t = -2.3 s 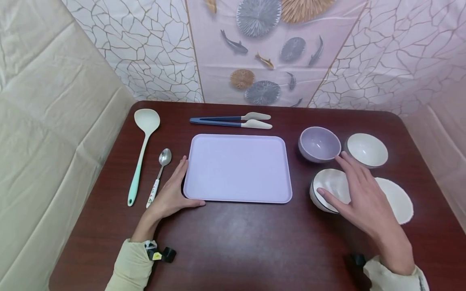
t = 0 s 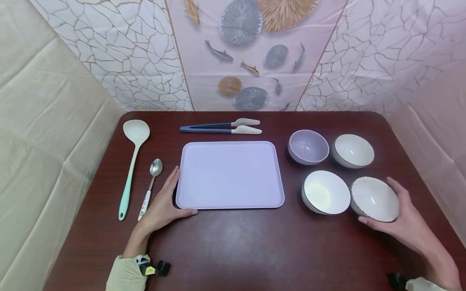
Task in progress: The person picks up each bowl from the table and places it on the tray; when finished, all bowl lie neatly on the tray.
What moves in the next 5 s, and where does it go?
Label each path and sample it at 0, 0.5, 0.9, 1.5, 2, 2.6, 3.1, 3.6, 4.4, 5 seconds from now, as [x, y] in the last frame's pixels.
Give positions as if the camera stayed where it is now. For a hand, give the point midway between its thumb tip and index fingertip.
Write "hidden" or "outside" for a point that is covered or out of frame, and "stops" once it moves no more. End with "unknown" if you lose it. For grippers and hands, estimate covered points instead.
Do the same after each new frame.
white bowl with scalloped rim: [374, 200] [375, 200] [379, 198] [383, 190] [382, 172] [336, 146] [266, 138] [223, 141] [200, 153] [200, 154]
right hand: [380, 197] [378, 197] [384, 194] [387, 187] [386, 171] [338, 145] [273, 138] [230, 141] [209, 151] [209, 152]

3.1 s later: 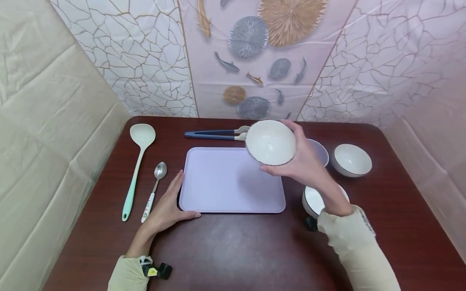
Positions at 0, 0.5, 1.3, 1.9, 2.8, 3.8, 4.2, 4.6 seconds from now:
white bowl with scalloped rim: [270, 143] [228, 145] [205, 157] stops
right hand: [277, 144] [235, 146] [213, 155] [213, 157] [213, 158] [282, 133] [336, 133] [360, 147]

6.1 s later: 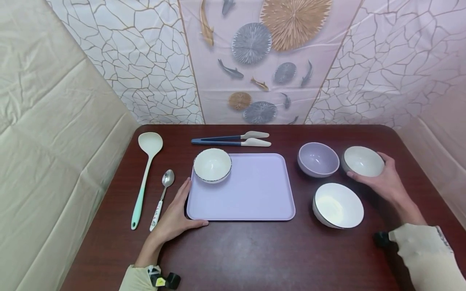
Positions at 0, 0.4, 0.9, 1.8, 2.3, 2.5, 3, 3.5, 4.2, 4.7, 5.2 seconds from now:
small white bowl with dark rim: [363, 162] [365, 160] [360, 146] [280, 147] [264, 156] [261, 157] [255, 160] [257, 161] stops
right hand: [368, 161] [370, 158] [365, 145] [287, 145] [272, 155] [269, 155] [264, 159] [265, 160] [268, 160] [292, 154] [333, 166]

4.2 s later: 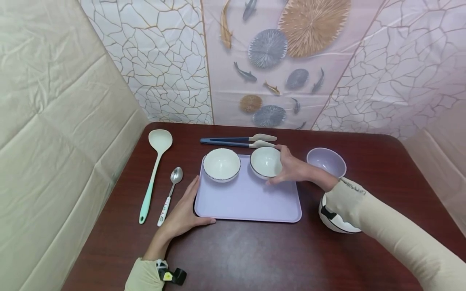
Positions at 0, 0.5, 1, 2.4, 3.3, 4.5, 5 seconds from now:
large white bowl with black rim: [338, 217] [338, 217] [338, 217] [338, 217] [340, 209] [264, 195] [231, 199]
right hand: [276, 163] [302, 157] [342, 171] [353, 210] [342, 209] [269, 194] [238, 199]

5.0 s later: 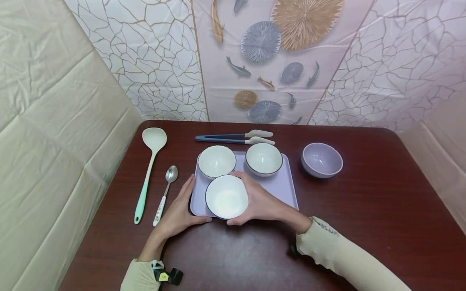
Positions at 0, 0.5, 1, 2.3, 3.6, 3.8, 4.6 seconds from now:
large white bowl with black rim: [226, 197] [221, 198] [218, 194] stops
right hand: [234, 196] [228, 196] [225, 193] [230, 191] [352, 158] [351, 160] [331, 162]

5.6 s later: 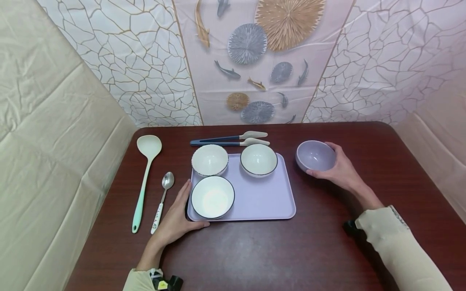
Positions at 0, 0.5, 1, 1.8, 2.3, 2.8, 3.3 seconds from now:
purple bowl: [316, 158] [315, 157] [310, 155] [290, 170] [278, 183] [270, 192] [266, 195]
right hand: [321, 156] [321, 155] [315, 154] [295, 170] [283, 182] [275, 191] [273, 194]

